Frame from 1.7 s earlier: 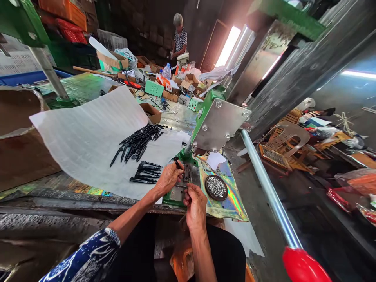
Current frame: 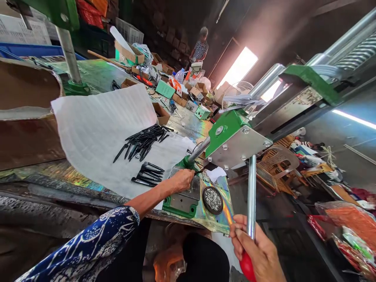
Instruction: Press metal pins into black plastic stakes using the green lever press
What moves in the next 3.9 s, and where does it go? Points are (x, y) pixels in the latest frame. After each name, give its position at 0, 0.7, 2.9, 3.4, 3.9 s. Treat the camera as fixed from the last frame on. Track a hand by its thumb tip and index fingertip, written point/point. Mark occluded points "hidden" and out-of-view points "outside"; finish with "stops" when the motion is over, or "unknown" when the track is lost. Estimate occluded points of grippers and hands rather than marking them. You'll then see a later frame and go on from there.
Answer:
steel press lever with red knob: (251, 210) (242, 199) hidden (278, 226) (278, 226)
black plastic stake: (196, 172) (196, 174) (154, 168) stops
left hand: (186, 181)/(192, 179) (188, 181)/(191, 178) (157, 173)/(158, 183) (124, 160)/(122, 156) (116, 158)/(115, 156)
right hand: (234, 222)/(233, 218) (219, 208)/(220, 210) unknown

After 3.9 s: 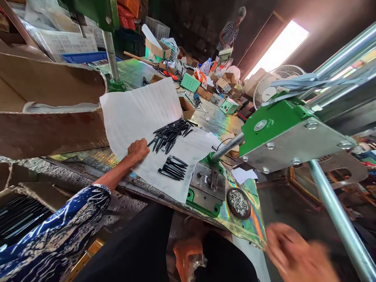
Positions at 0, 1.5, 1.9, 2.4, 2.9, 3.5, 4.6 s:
black plastic stake: (150, 143) (203, 189) (212, 193) (207, 190) (211, 193) (215, 195) (207, 196)
left hand: (146, 149)/(145, 147) (213, 195)/(204, 191) (227, 202)/(216, 198) (221, 201)/(211, 196) (224, 202)/(215, 198) (228, 202)/(219, 199) (218, 203)/(213, 200)

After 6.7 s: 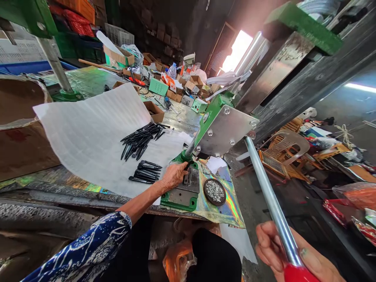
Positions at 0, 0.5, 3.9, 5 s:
steel press lever with red knob: hidden (250, 200) (273, 200) (273, 200)
black plastic stake: hidden hidden (129, 150) (122, 158)
left hand: (186, 171)/(188, 172) (187, 173)/(189, 170) (126, 156)/(127, 155) (130, 169)/(126, 168)

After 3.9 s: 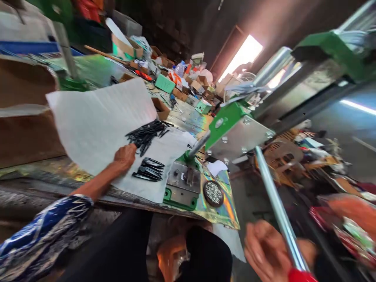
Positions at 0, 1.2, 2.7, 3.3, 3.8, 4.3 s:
black plastic stake: (135, 146) (131, 155) hidden hidden (187, 205) (178, 202)
left hand: (131, 152)/(132, 151) (138, 166)/(134, 165) unknown
right hand: (260, 223)/(247, 230) (218, 200)/(215, 201) unknown

